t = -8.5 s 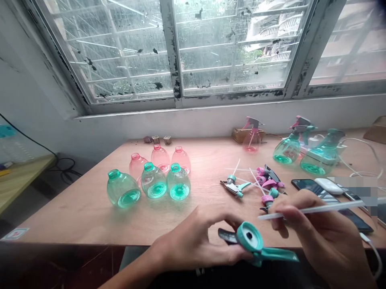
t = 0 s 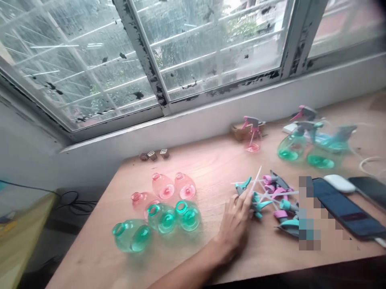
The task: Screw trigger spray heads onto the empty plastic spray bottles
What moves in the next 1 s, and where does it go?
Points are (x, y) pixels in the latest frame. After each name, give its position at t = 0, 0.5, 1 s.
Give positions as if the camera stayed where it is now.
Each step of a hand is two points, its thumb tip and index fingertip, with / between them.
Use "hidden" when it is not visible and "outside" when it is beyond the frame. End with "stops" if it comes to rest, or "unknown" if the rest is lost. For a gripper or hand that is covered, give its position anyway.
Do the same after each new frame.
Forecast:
teal and grey trigger spray head: (258, 206) (257, 203) (268, 228)
green plastic spray bottle: (324, 155) (324, 155) (327, 179)
teal and grey trigger spray head: (345, 133) (345, 133) outside
left hand: (250, 213)/(252, 193) (240, 210)/(255, 193) (290, 267)/(266, 223)

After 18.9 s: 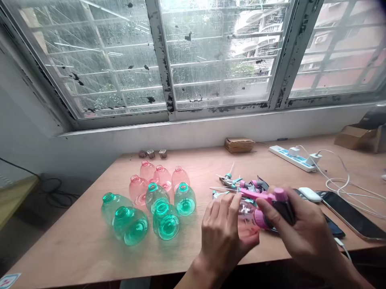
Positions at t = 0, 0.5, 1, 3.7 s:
pink plastic spray bottle: (246, 218) (195, 186) (157, 163) (175, 170)
pink and grey trigger spray head: (273, 206) (263, 200) (259, 198) hidden

